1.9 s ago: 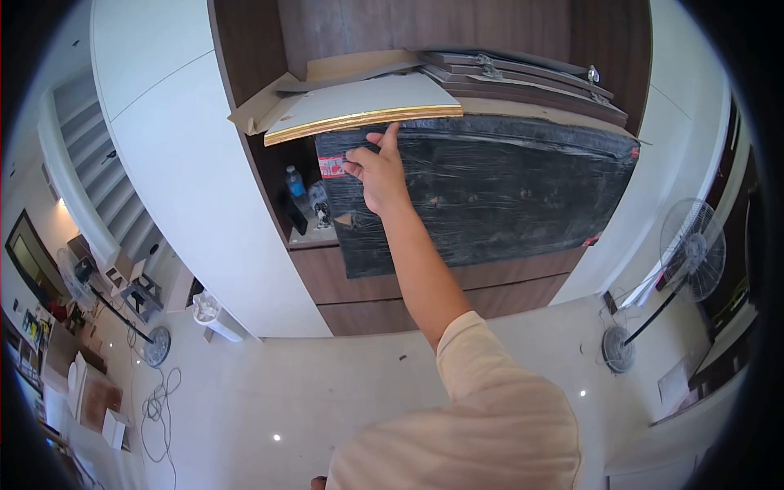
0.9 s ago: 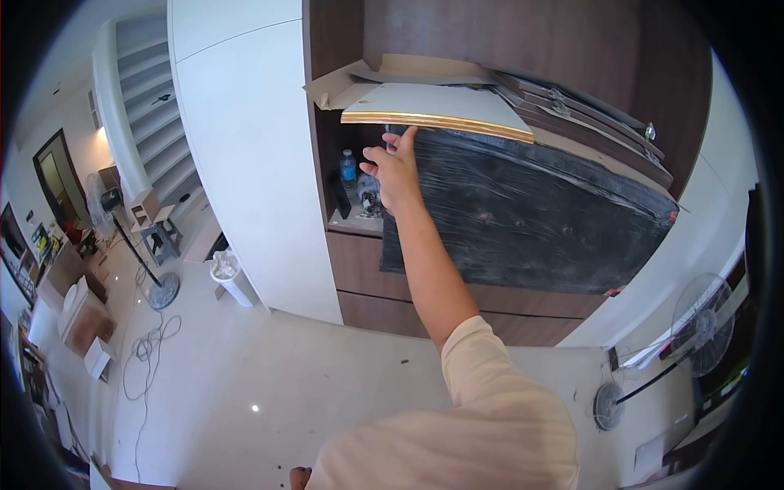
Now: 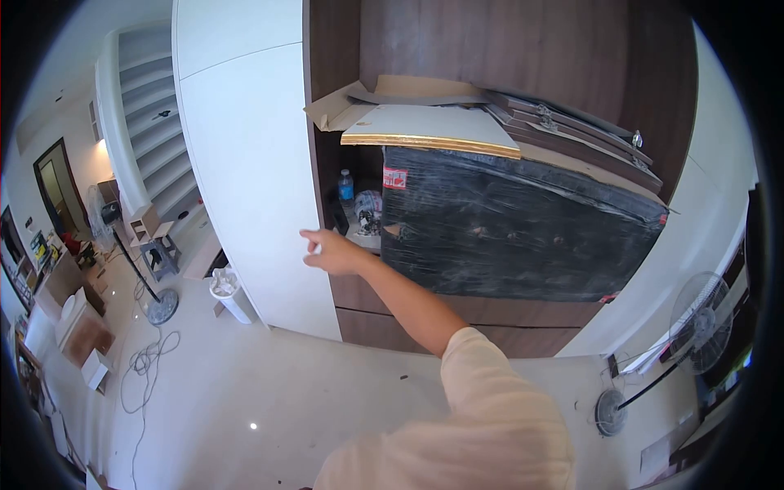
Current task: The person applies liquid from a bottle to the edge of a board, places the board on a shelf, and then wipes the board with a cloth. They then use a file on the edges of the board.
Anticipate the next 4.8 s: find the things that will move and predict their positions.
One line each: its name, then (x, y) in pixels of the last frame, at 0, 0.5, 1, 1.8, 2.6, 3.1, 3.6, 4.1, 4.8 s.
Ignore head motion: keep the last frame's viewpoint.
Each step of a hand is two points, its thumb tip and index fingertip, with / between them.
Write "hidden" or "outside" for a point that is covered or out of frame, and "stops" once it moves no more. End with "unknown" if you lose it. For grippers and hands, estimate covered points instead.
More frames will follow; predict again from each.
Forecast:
left hand: (314, 472)/(311, 477) (313, 480)/(310, 483) (308, 480)/(305, 482) outside outside unknown
right hand: (310, 260)/(301, 231) (391, 358)/(390, 345) (458, 241)/(473, 200) (445, 411)/(441, 408) (399, 486)/(399, 481) outside outside outside unknown

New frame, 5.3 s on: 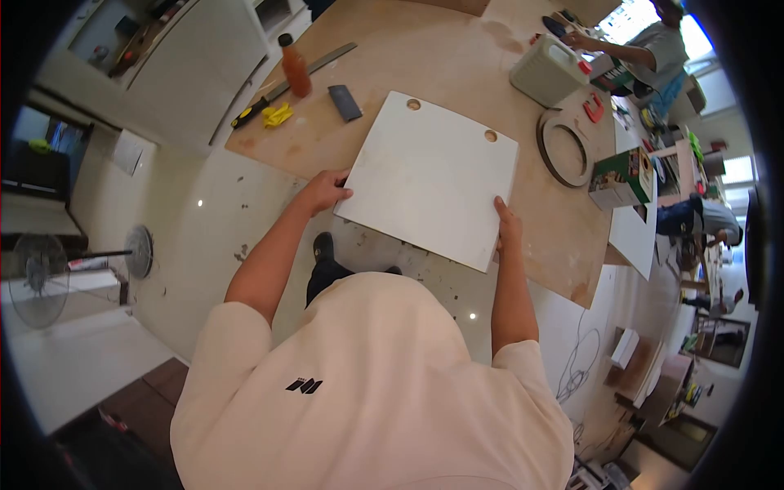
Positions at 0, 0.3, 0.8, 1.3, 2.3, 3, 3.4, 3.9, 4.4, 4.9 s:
metal file with black and yellow handle: (289, 83) (289, 83) (289, 83) (291, 83) (167, 164) (363, 214) (435, 303) (386, 281) (506, 268) (522, 233)
small yellow cloth: (277, 115) (277, 115) (277, 115) (277, 115) (277, 115) (277, 115) (277, 115) (285, 113) (327, 135) (346, 148)
left hand: (349, 195)/(359, 175) (349, 195)/(359, 176) (346, 197)/(352, 178) (279, 88)/(275, 86) (176, 174)/(178, 176) (310, 261)/(315, 244) (352, 256)/(371, 243) (278, 124)/(285, 113) (322, 135)/(328, 128) (336, 158)/(339, 144)
right hand: (497, 198)/(490, 204) (489, 210)/(491, 219) (494, 218)/(491, 221) (471, 201)/(477, 205) (346, 232)/(342, 224) (345, 273)/(363, 249) (423, 297)/(443, 286) (372, 265)/(387, 266) (500, 262)/(515, 261) (519, 229)/(533, 227)

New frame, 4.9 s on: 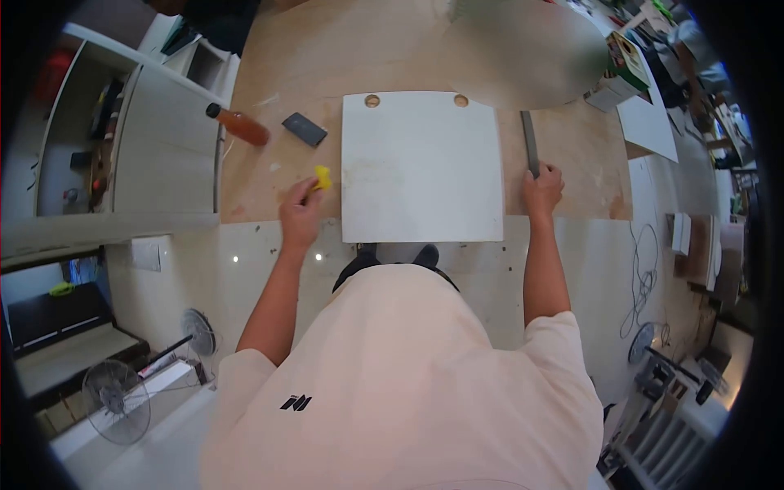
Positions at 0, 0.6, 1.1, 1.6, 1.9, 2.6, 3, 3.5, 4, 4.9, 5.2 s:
small yellow cloth: (322, 179) (348, 144) (358, 151) (352, 163) (359, 187) (389, 192) (388, 169) (397, 166) (395, 219) (350, 172) (362, 209)
left hand: (318, 192)/(314, 177) (348, 153)/(344, 150) (355, 159)/(351, 153) (354, 172)/(348, 167) (354, 191)/(352, 188) (380, 199)/(385, 193) (381, 180)/(387, 173) (392, 177)/(394, 176) (382, 223)/(386, 215) (350, 178)/(351, 178) (363, 217)/(364, 217)
right hand: (530, 173)/(543, 165) (453, 168)/(467, 152) (452, 162)/(465, 148) (488, 151)/(508, 149) (476, 158)/(503, 153) (477, 156)/(504, 153) (478, 156)/(505, 151) (478, 159)/(505, 155) (476, 159)/(501, 151) (470, 162)/(494, 147) (466, 160)/(490, 145)

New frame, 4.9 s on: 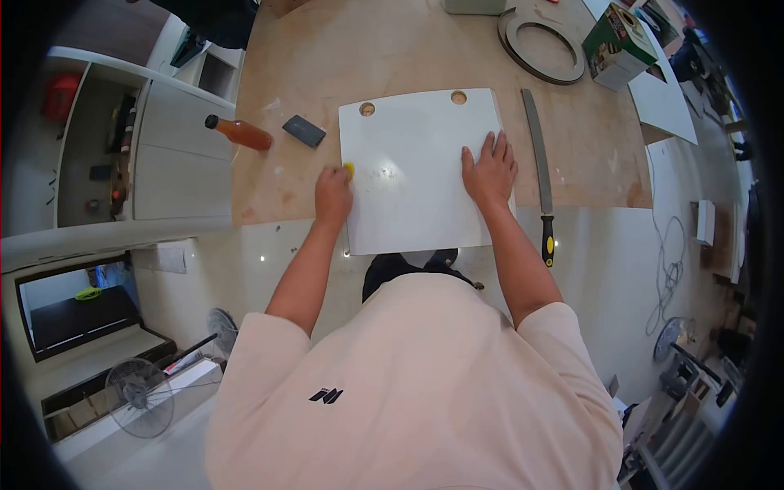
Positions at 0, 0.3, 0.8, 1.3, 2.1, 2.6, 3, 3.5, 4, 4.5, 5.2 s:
white board with two round holes: (424, 169) (422, 173) (420, 176) (413, 174) (398, 168) (399, 169) (398, 169) (398, 165) (394, 167) (401, 169) (405, 173)
small yellow cloth: (348, 170) (361, 206) (349, 195) (351, 192) (355, 190) (344, 168) (347, 167) (353, 192) (357, 190) (378, 154) (406, 183)
left hand: (347, 176)/(348, 176) (361, 214)/(362, 214) (326, 199)/(327, 194) (363, 237)/(364, 226) (362, 238)/(358, 216) (362, 238)/(356, 216) (362, 239)/(356, 218) (359, 236)/(352, 213) stops
right hand: (468, 152)/(494, 135) (464, 150)/(489, 132) (464, 153)/(483, 137) (343, 212)/(344, 203) (346, 200)/(346, 198) (338, 183)/(337, 182) (343, 182)/(342, 182) (341, 196)/(344, 195) (351, 200)/(347, 197) (369, 168)/(369, 169) (393, 195)/(397, 193)

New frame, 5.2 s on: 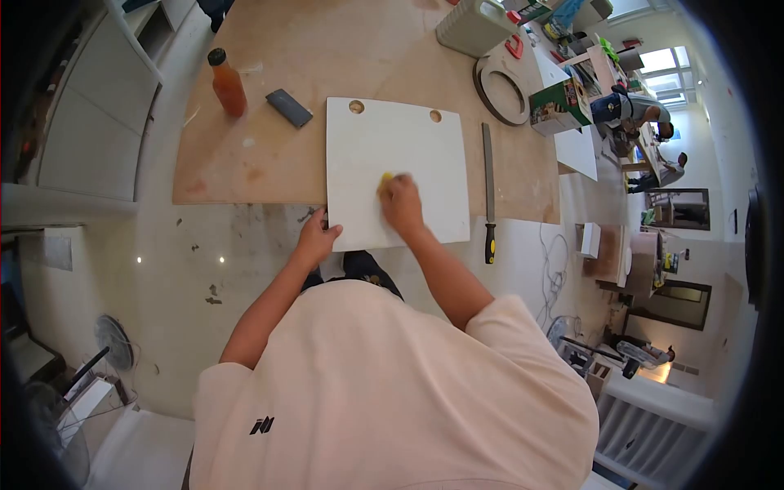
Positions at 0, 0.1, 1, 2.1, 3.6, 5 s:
small yellow cloth: (386, 183) (373, 215) (383, 210) (338, 161) (335, 168) (371, 183)
left hand: (338, 226)/(332, 206) (338, 224)/(334, 212) (325, 215)/(339, 220) (336, 222)/(336, 225) (343, 220)/(332, 204) (342, 219)/(336, 206)
right hand: (382, 191)/(385, 189) (370, 223)/(374, 216) (379, 219)/(382, 212) (334, 168)/(338, 162) (334, 181)/(337, 180) (365, 191)/(369, 191)

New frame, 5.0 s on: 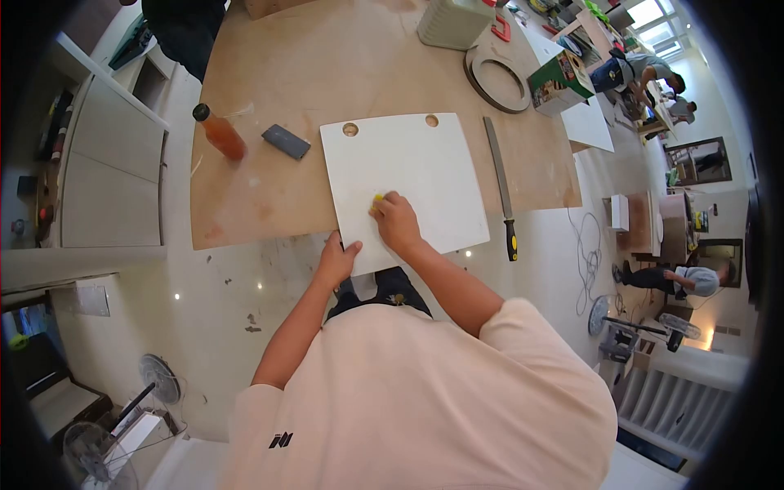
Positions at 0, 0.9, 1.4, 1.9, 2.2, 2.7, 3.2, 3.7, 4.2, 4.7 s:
white board with two round holes: (404, 190) (404, 188) (404, 189) (403, 188) (401, 186) (399, 182) (393, 182) (388, 182) (392, 179) (394, 178)
small yellow cloth: (377, 202) (373, 198) (368, 229) (359, 215) (355, 217) (341, 191) (345, 225) (329, 171) (334, 207) (343, 185)
right hand: (372, 211)/(377, 211) (395, 189)/(392, 183) (379, 234)/(378, 233) (372, 218)/(370, 220) (365, 217)/(364, 219) (350, 196)/(352, 196) (356, 235)/(347, 229) (330, 178)/(333, 178) (336, 214)/(337, 213) (347, 192)/(348, 191)

